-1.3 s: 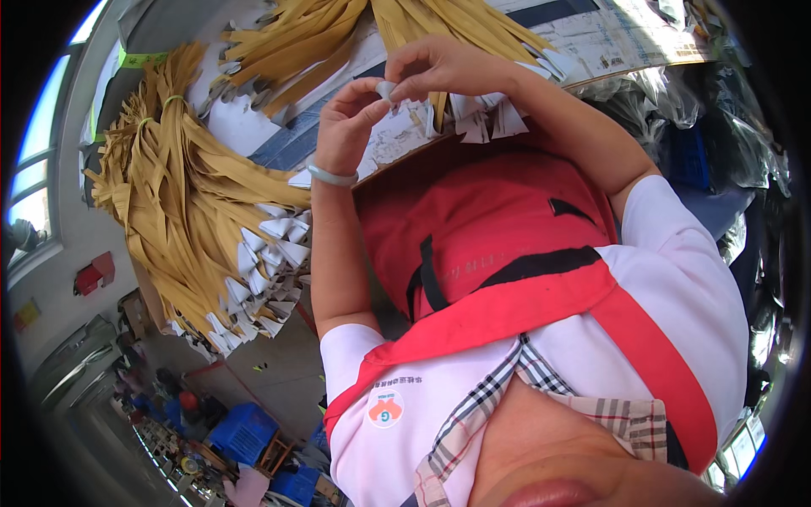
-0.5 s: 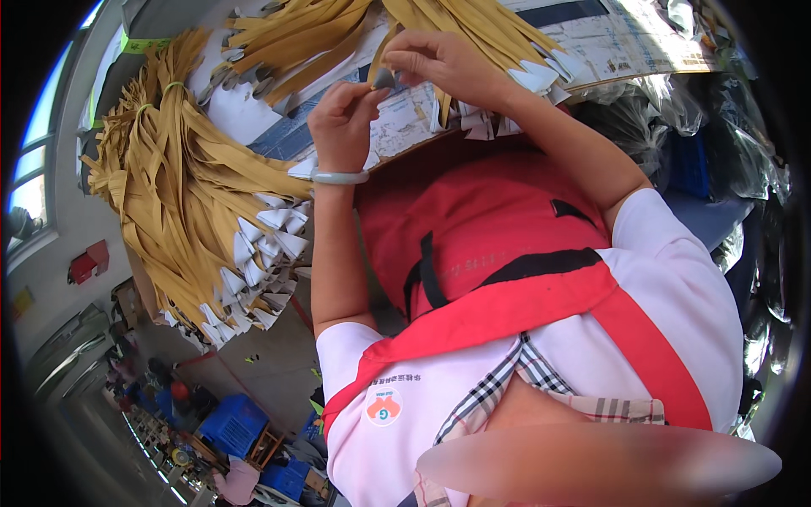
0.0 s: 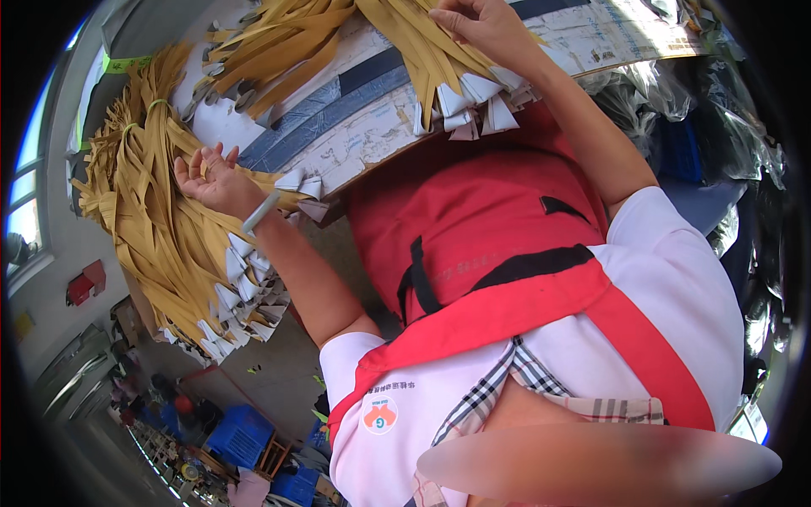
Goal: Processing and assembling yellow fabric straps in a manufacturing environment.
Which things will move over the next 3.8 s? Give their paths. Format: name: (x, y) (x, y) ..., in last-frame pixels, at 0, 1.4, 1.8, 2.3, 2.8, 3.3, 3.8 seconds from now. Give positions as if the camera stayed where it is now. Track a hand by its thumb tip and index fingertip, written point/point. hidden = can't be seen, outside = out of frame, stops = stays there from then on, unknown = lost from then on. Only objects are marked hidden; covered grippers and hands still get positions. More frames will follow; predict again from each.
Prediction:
left hand: (206, 151)/(196, 148) (432, 89)/(428, 84) (408, 71)/(402, 60) (377, 74)/(370, 77) (409, 89)/(397, 89) (380, 103)/(372, 110) (420, 97)/(408, 100)
right hand: (438, 14)/(441, 19) (433, 83)/(432, 73) (418, 57)/(424, 56) (396, 61)/(405, 58) (401, 62)/(410, 68) (384, 70)/(395, 81) (421, 69)/(428, 77)

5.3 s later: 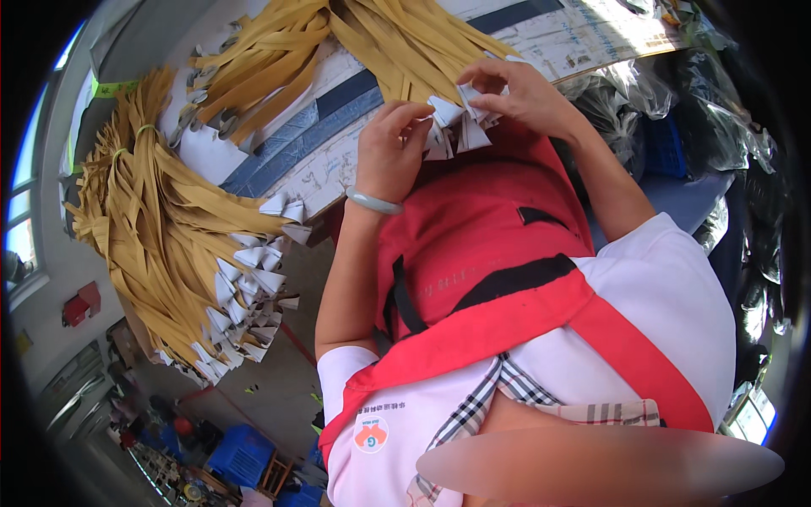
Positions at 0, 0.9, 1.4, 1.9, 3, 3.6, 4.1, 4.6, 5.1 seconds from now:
yellow fabric strap with triangular tip: hidden (371, 51) (358, 33) (356, 34) (298, 57) (283, 66) hidden hidden hidden
yellow fabric strap with triangular tip: hidden hidden hidden hidden hidden (393, 60) (364, 48) (357, 42) (358, 56)
left hand: (428, 125)/(429, 111) (392, 128)/(387, 118) (365, 104)/(365, 98) (364, 109)/(363, 95) (249, 138)/(242, 137) (410, 130)/(410, 114) (385, 122)/(381, 110) (368, 107)/(365, 104) (382, 127)/(370, 129)
right hand: (473, 106)/(463, 86) (408, 110)/(401, 106) (383, 109)/(383, 98) (378, 104)/(378, 100) (419, 57)/(425, 68) (453, 122)/(447, 110) (402, 123)/(390, 116) (378, 84)/(381, 80) (384, 110)/(392, 112)

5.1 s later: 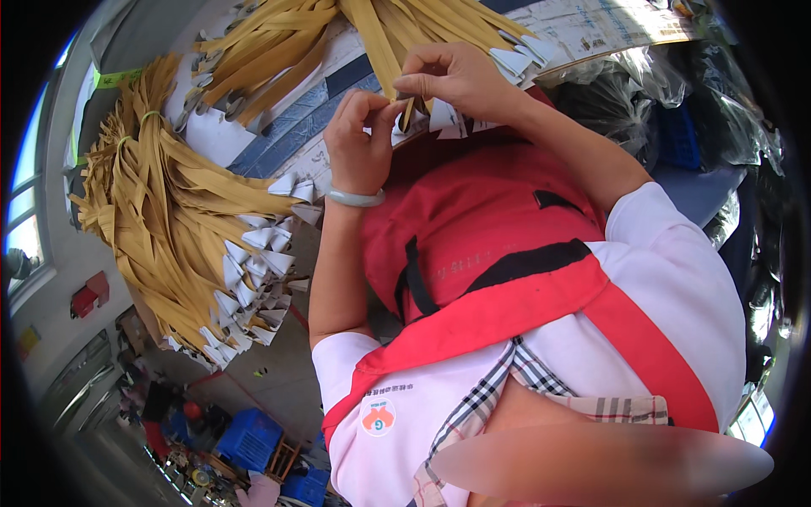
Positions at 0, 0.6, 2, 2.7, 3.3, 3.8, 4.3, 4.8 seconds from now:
yellow fabric strap with triangular tip: (370, 33) (289, 46) hidden hidden hidden hidden hidden hidden
yellow fabric strap with triangular tip: hidden (418, 38) (382, 2) (343, 6) (351, 8) (275, 45) (280, 44) hidden
left hand: (395, 104)/(383, 107) (403, 111)/(401, 92) (415, 66)/(408, 57) (372, 69)/(364, 67) (400, 80)/(389, 78) (238, 122)/(252, 118) (405, 129)/(397, 113) (379, 127)/(380, 119)
right hand: (398, 86)/(405, 90) (464, 92)/(466, 85) (432, 60)/(428, 50) (388, 52)/(397, 49) (402, 42)/(407, 51) (439, 21)/(445, 32) (417, 87)/(422, 78) (402, 125)/(399, 116)

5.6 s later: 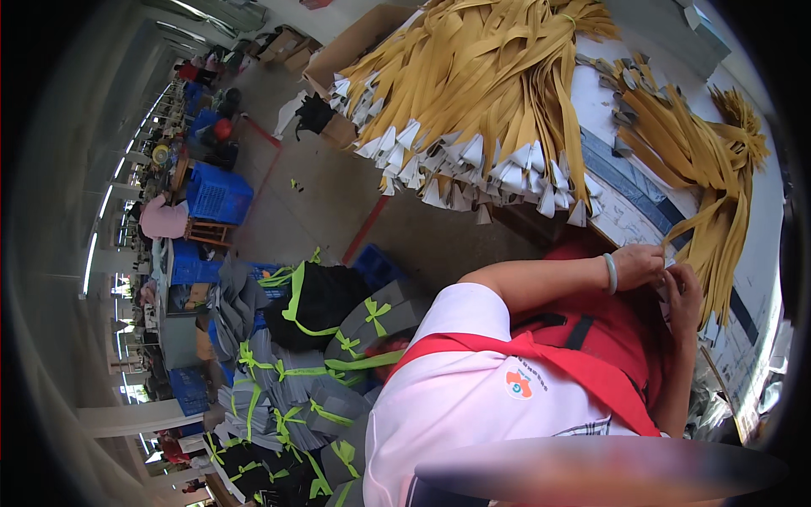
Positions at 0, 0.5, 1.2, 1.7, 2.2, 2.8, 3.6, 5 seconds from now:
yellow fabric strap with triangular tip: (705, 213) (719, 206) (715, 189) (717, 199) (670, 162) hidden hidden hidden
yellow fabric strap with triangular tip: hidden hidden hidden hidden hidden (701, 262) (707, 254) (714, 243)
left hand: (657, 280)/(660, 272) (679, 261)/(680, 253) (686, 241)/(687, 232) (681, 256)/(675, 248) (615, 105)/(612, 102) (658, 303)/(669, 295) (665, 279)/(669, 272) (678, 254)/(676, 251)
right hand: (669, 275)/(671, 275) (687, 255)/(688, 253) (695, 240)/(699, 244) (701, 249)/(695, 252) (716, 262)/(707, 268) (687, 295)/(690, 297) (669, 289)/(673, 282) (687, 261)/(686, 260)

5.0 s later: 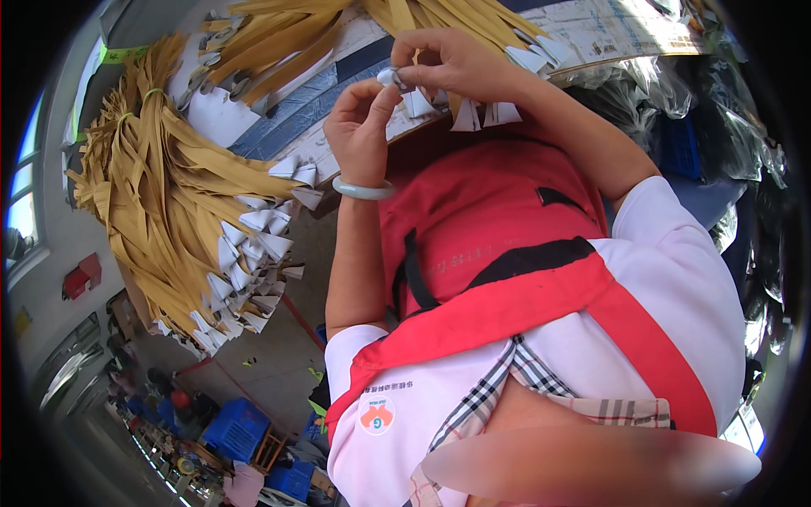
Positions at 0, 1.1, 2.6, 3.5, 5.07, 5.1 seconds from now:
yellow fabric strap with triangular tip: (399, 20) (391, 12) outside outside outside (270, 1)
left hand: (388, 89)/(385, 88) (418, 100)/(416, 92) (389, 70)/(382, 76) (390, 76)/(378, 83) (388, 117)/(386, 117) (388, 116)/(386, 117)
right hand: (403, 76)/(404, 75) (421, 76)/(420, 75) (388, 63)/(400, 62) (374, 63)/(383, 66) (171, 25)/(165, 27) (194, 39)/(189, 40)

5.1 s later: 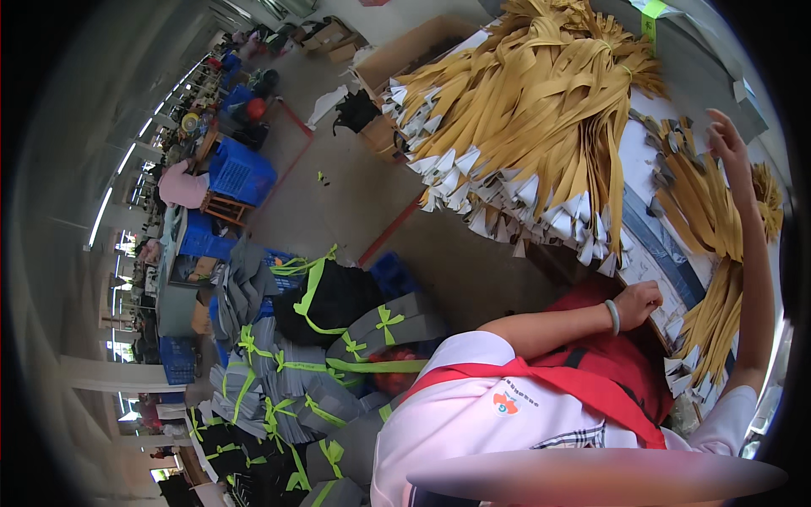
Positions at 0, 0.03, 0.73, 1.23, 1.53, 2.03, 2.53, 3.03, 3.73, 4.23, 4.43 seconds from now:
yellow fabric strap with triangular tip: hidden hidden hidden hidden (717, 318) (714, 319) (716, 275) (722, 272) stops
left hand: (654, 305)/(654, 304) (655, 305)/(655, 304) (656, 308)/(656, 307) (655, 307)/(657, 305) (647, 300)/(651, 299) (657, 323)/(660, 320) (680, 334)/(682, 319) (691, 324)/(691, 317) (700, 309)/(700, 306) stops
right hand: (712, 130)/(705, 116) (702, 150)/(697, 140) (682, 264)/(680, 261) (696, 312)/(695, 306) (713, 351)/(713, 344) (690, 358)/(692, 363) (687, 333)/(681, 332) (700, 317)/(698, 311) (706, 312)/(707, 312) stops

